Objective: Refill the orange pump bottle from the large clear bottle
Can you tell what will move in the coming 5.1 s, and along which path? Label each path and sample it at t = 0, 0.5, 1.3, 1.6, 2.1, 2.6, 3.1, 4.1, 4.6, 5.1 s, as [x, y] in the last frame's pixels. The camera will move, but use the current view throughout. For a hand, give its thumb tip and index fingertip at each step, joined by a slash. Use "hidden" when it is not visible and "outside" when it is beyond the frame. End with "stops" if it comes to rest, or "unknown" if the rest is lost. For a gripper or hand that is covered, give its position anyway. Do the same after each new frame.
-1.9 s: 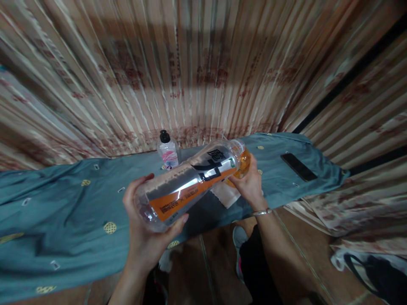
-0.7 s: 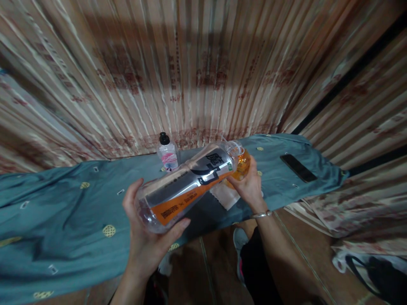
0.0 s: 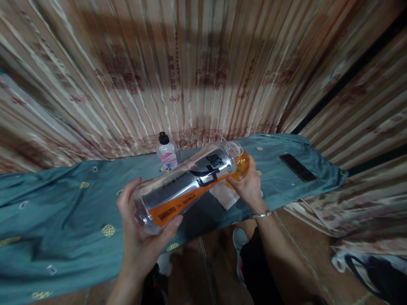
left hand: [179, 210]/[143, 177] [178, 212]/[145, 177] [179, 212]/[143, 177] [179, 212]/[142, 177] [178, 213]/[140, 177] [176, 213]/[141, 178] [178, 214]/[143, 179] [181, 215]/[141, 181] [182, 217]/[142, 182] [184, 217]/[143, 181]

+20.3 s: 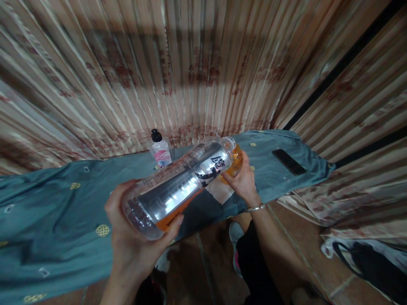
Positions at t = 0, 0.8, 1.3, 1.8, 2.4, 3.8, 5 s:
large clear bottle with silver and orange label: [177, 186] [177, 186] [177, 188] [179, 190] [177, 189] [187, 186] [186, 186]
left hand: [179, 214]/[132, 178] [178, 213]/[131, 176] [178, 213]/[131, 178] [186, 214]/[132, 181] [180, 213]/[132, 182] [183, 209]/[146, 180] [187, 211]/[141, 178]

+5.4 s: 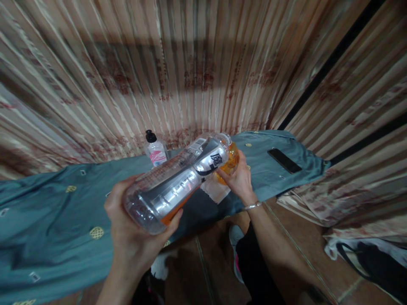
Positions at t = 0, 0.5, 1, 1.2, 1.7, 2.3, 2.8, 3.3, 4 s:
left hand: [179, 208]/[129, 172] [177, 206]/[130, 172] [178, 206]/[129, 170] [177, 205]/[134, 173] [182, 207]/[132, 174] [182, 206]/[137, 174] [180, 206]/[134, 174] stops

